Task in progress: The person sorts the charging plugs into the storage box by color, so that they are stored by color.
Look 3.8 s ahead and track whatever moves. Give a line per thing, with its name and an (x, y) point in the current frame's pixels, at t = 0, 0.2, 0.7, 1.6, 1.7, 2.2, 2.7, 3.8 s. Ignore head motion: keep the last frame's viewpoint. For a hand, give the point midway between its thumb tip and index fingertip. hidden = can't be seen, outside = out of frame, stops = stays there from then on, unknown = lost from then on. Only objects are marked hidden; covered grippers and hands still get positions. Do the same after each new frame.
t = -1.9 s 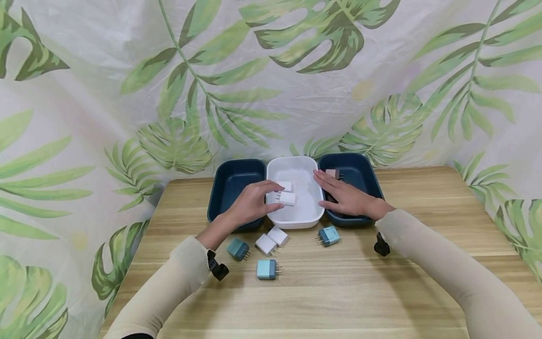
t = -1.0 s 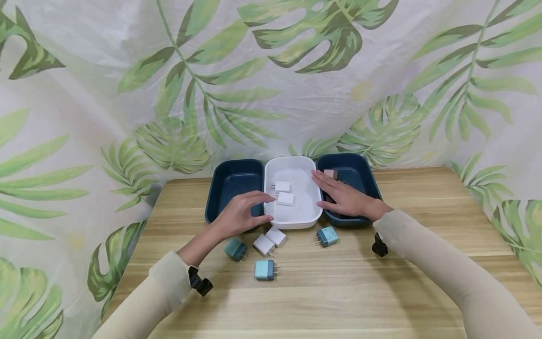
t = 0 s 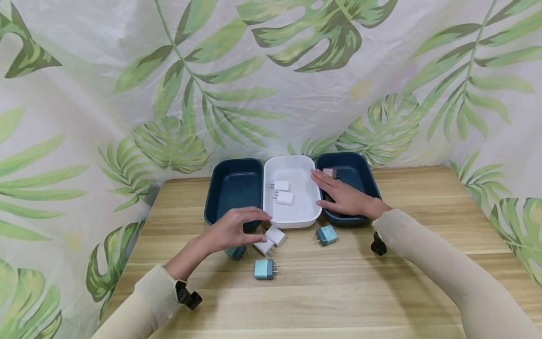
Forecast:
left hand: (260, 229) (259, 234) (257, 243) (256, 246) (256, 246) (257, 249) (258, 248) (264, 240)

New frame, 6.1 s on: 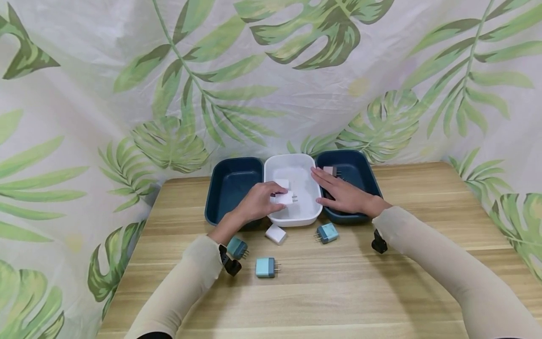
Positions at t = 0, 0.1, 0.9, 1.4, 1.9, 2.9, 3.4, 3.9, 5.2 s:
left hand: (277, 199) (278, 199) (279, 202) (279, 200) (277, 198) (272, 210) (270, 226) (268, 240) (268, 242)

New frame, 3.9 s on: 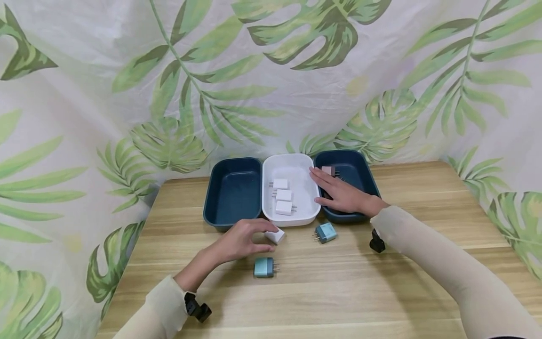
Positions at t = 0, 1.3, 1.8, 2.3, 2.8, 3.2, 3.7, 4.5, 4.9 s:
white charging plug: (275, 235) (278, 239) (280, 242) (280, 242) (280, 242) (280, 242) (280, 244) (284, 243) (285, 235)
left hand: (267, 240) (267, 242) (271, 243) (273, 241) (275, 242) (275, 242) (276, 245) (279, 243) (279, 235)

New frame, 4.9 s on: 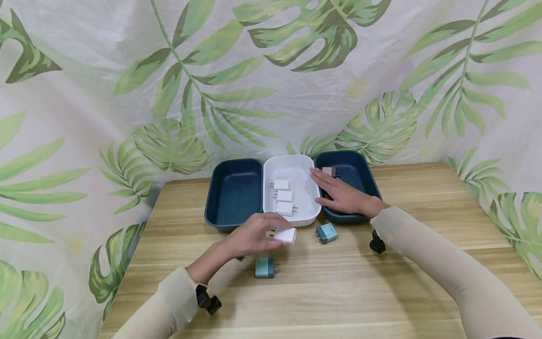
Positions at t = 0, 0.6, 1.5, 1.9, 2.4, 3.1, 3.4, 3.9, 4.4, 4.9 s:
white charging plug: (285, 235) (283, 214) (286, 204) (285, 204) (286, 210) (289, 213) (290, 214) stops
left hand: (280, 236) (279, 216) (280, 206) (279, 206) (280, 210) (282, 209) (288, 214) (305, 227) (317, 234) (320, 235)

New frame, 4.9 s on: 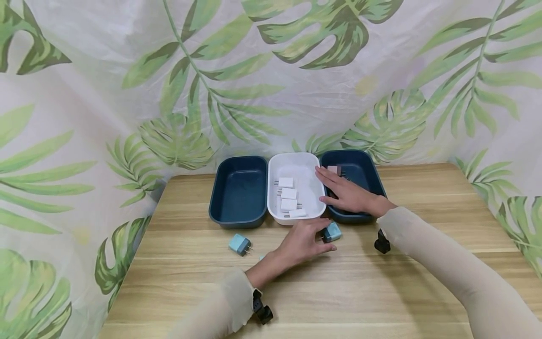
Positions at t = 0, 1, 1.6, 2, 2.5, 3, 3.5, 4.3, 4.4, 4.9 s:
teal charging plug: (332, 232) (332, 232) (331, 236) (325, 236) (308, 234) (278, 214) (251, 197) (233, 182) stops
left hand: (324, 233) (320, 231) (319, 235) (315, 235) (298, 232) (267, 214) (240, 198) (223, 182) stops
right hand: (308, 185) (308, 185) (308, 185) (307, 185) (294, 183) (274, 185) (262, 184) (251, 188) (251, 188) unknown

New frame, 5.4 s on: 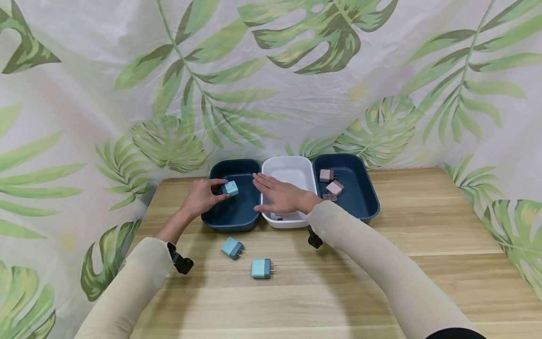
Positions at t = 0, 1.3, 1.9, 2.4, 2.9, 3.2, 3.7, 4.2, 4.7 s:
teal charging plug: (230, 189) (232, 201) stops
left hand: (219, 188) (225, 194) (223, 192) (222, 197) (231, 210) (236, 220) (246, 242) (250, 257) (252, 261)

